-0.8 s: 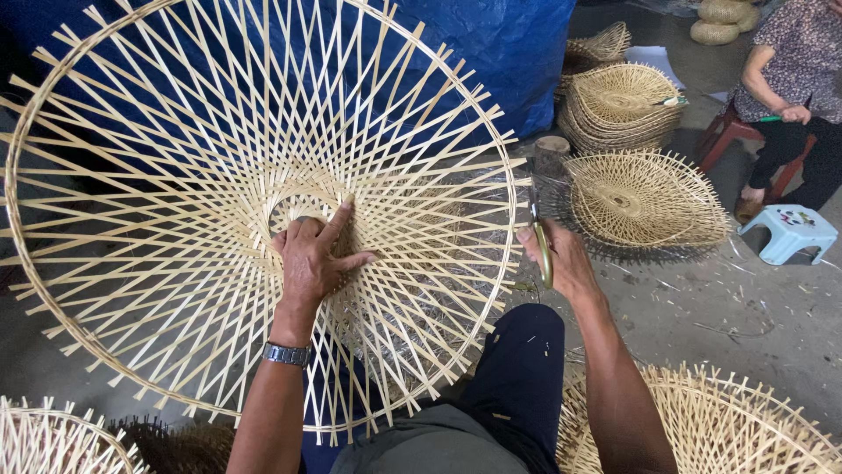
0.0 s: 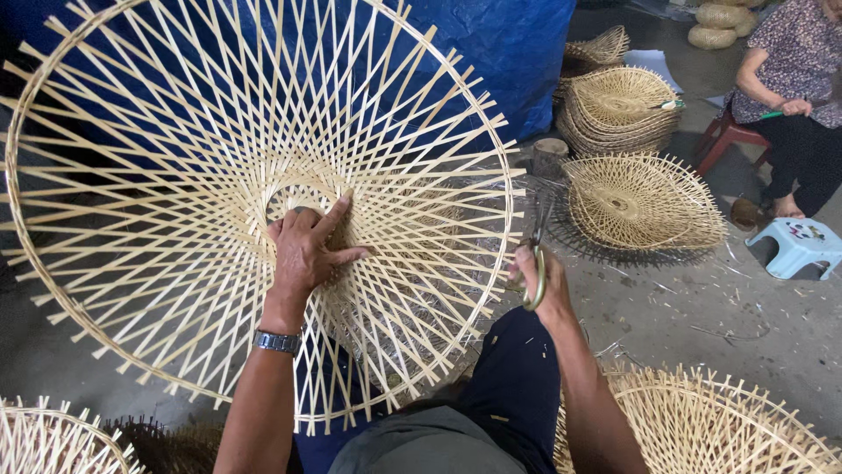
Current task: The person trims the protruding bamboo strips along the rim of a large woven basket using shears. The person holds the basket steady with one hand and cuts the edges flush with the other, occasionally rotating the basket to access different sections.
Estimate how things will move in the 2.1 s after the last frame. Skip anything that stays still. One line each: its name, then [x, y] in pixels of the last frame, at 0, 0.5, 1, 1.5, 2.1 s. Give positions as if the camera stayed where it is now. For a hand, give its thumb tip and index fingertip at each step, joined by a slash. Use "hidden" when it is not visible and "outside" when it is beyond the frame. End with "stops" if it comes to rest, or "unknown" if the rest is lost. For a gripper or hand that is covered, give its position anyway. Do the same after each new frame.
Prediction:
large round woven bamboo basket: [267, 204] [264, 209] [267, 210] [270, 213] [249, 208]
brass-handled shears: [537, 257] [511, 294] [524, 273] [521, 267] [533, 297]
right hand: [520, 251]/[515, 262] [496, 284]/[492, 294] [512, 268]/[512, 278] [508, 259]/[511, 278] [528, 278]/[511, 294]

